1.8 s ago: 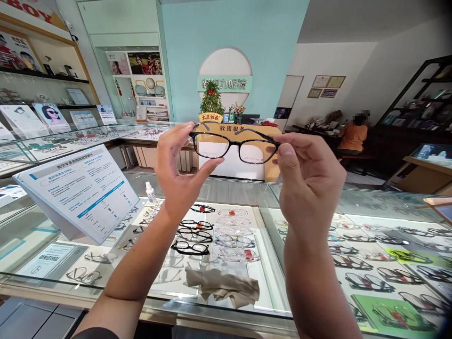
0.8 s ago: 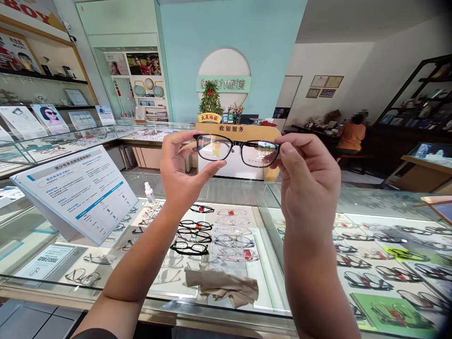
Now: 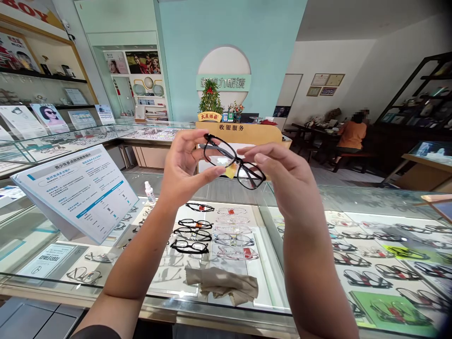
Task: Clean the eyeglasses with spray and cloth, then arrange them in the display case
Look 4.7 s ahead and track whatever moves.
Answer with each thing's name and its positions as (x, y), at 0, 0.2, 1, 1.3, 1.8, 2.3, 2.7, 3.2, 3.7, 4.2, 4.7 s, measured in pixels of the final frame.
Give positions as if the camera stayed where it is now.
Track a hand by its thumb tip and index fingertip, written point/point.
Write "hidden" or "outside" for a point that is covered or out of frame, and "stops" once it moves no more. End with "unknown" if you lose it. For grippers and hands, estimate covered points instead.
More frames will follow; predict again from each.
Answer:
black-framed eyeglasses: (235, 162) (237, 167) (232, 149) (224, 149) (212, 167) (198, 237) stops
black eyeglasses with red tag: (201, 207) (201, 207) (201, 207) (201, 207) (201, 207) (201, 207) (201, 207) (201, 207) (203, 222) (218, 216) (236, 225)
left hand: (225, 177)/(209, 134) (229, 181)/(215, 137) (231, 160)/(228, 165) (231, 158)/(223, 160) (206, 169)/(202, 175) (198, 209)/(197, 209) (197, 214)/(196, 214) (199, 209)/(200, 210) (201, 210)/(201, 212) (202, 197)/(216, 193) (218, 208)/(224, 197)
right hand: (253, 155)/(246, 158) (243, 162)/(240, 167) (236, 158)/(234, 158) (225, 164)/(219, 159) (256, 162)/(254, 156) (259, 185)/(256, 191) (253, 187)/(255, 199) (250, 188)/(253, 200) (249, 189)/(251, 200) (235, 195)/(238, 203) (226, 200)/(231, 209)

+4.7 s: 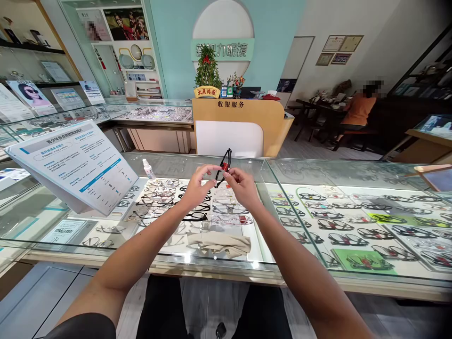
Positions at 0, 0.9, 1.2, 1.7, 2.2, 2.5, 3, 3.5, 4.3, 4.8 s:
black eyeglasses with red tag: (224, 169) (219, 173) (219, 172) (218, 172) (222, 175) (223, 175) (216, 171) (206, 163) (220, 169) (223, 168)
left hand: (215, 181)/(221, 171) (219, 174)/(218, 176) (219, 174)/(217, 175) (219, 175)/(218, 176) (224, 180)/(222, 180) (223, 179)/(222, 180) (217, 173)/(216, 174) (208, 166)/(208, 165) (205, 164)/(203, 169) (165, 161)/(155, 160)
right hand: (222, 172)/(228, 181) (220, 175)/(223, 183) (221, 175)/(224, 182) (244, 162)/(244, 159) (224, 173)/(240, 158) (227, 173)/(239, 155) (236, 177)/(235, 158) (232, 182)/(226, 168) (214, 181)/(214, 172) (218, 178)/(217, 171)

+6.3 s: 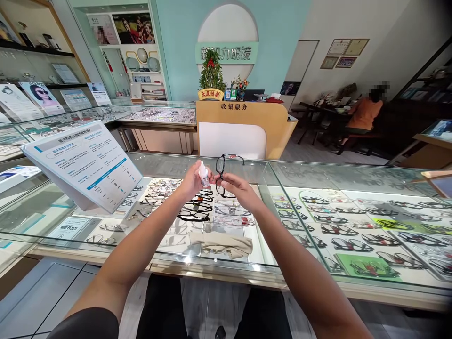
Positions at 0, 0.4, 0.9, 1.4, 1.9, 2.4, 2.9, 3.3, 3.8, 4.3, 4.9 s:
black eyeglasses with red tag: (221, 175) (215, 179) (225, 171) (226, 171) (226, 171) (226, 172) (227, 171) (240, 164) (241, 163) (241, 162) (230, 170)
small white spray bottle: (203, 174) (207, 177) (211, 182) (172, 156) (151, 163) (149, 165) (150, 166) stops
beige cleaning cloth: (222, 244) (222, 244) (222, 244) (222, 244) (222, 244) (222, 244) (222, 244) (222, 244) (233, 247) (210, 188) (210, 190)
left hand: (202, 158)/(207, 178) (209, 168)/(207, 182) (219, 178)/(211, 187) (178, 155)/(177, 161) (157, 168)/(152, 162) (159, 169)/(150, 164) (158, 170)/(150, 162) (207, 181)/(209, 182) (232, 250)/(238, 243) (219, 172)/(217, 180) (215, 168)/(220, 174)
right hand: (221, 182)/(213, 181) (217, 187)/(209, 187) (225, 177)/(216, 174) (227, 174)/(218, 173) (226, 174)/(218, 173) (226, 175)/(218, 173) (228, 174)/(220, 173) (241, 165)/(233, 164) (242, 165)/(233, 163) (241, 165)/(234, 163) (231, 174)/(221, 170)

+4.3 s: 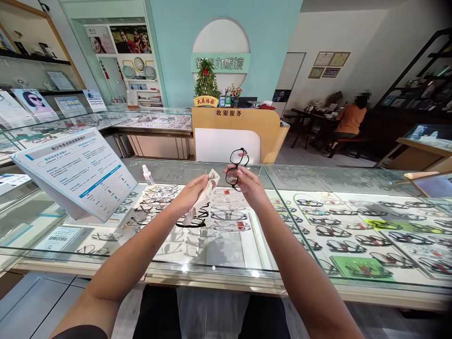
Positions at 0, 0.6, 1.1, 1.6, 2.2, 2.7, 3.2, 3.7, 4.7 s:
black eyeglasses with red tag: (235, 168) (224, 175) (214, 185) (214, 186) stops
left hand: (214, 177)/(213, 185) (210, 173)/(215, 179) (204, 169)/(202, 176) (207, 171)/(207, 176) (213, 179)/(209, 185) (216, 182)/(210, 187) (217, 186)/(211, 185) (218, 186)/(213, 185) (218, 186)/(209, 185)
right hand: (236, 170)/(228, 168) (225, 179)/(216, 175) (217, 186)/(208, 187) (214, 187)/(207, 192) (215, 188)/(209, 195) (215, 187)/(208, 194) (214, 190)/(208, 199) (217, 188)/(210, 193) (215, 189)/(209, 199)

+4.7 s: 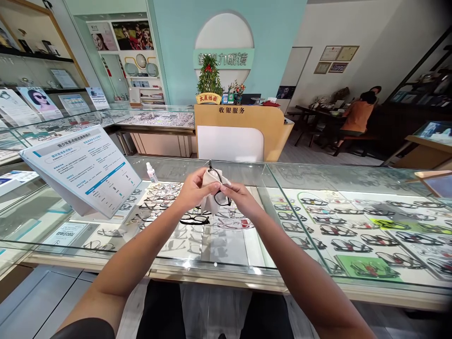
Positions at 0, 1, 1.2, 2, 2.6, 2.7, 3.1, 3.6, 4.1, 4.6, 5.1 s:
black eyeglasses with red tag: (218, 186) (217, 189) (221, 187) (221, 186) (231, 173) (229, 174) (228, 176) (224, 177) (226, 176) (224, 178) (226, 175)
beige cleaning cloth: (213, 190) (212, 197) (215, 196) (216, 192) (218, 197) (218, 197) (219, 199) (216, 195) (216, 199) stops
left hand: (223, 183)/(214, 182) (216, 175)/(210, 187) (215, 175)/(213, 184) (213, 171)/(213, 185) (220, 177)/(226, 185) (222, 179)/(229, 186) (232, 193)/(226, 193) (227, 186)/(225, 182) (226, 185)/(225, 191) (229, 185)/(225, 191) (229, 187)/(227, 185)
right hand: (220, 187)/(214, 197) (218, 189)/(213, 201) (222, 185)/(217, 196) (222, 185)/(215, 195) (235, 173)/(224, 179) (233, 175)/(221, 179) (232, 175)/(220, 179) (226, 180)/(212, 179) (230, 177)/(217, 180) (226, 179)/(219, 195) (230, 177)/(225, 191)

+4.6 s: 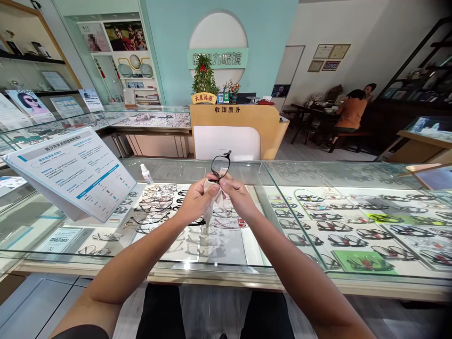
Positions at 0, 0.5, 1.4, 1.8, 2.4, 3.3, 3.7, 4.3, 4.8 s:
black eyeglasses with red tag: (218, 178) (220, 175) (230, 171) (247, 160) (236, 166) (231, 176) (246, 151) (215, 114) (215, 112)
beige cleaning cloth: (210, 199) (210, 199) (218, 201) (229, 238) (234, 252) (238, 260) stops
left hand: (223, 184)/(220, 191) (223, 187)/(222, 185) (215, 181)/(218, 195) (238, 214)/(236, 219) (241, 229)/(245, 232) (219, 186)/(204, 158) (235, 164)/(219, 118) (203, 137)/(174, 101) (204, 129)/(176, 99)
right hand: (220, 179)/(214, 195) (224, 176)/(220, 190) (234, 170)/(225, 174) (252, 158)/(242, 161) (240, 164)/(234, 170) (234, 171)/(229, 184) (245, 140)/(246, 170) (246, 133)/(257, 95) (235, 131)/(246, 100)

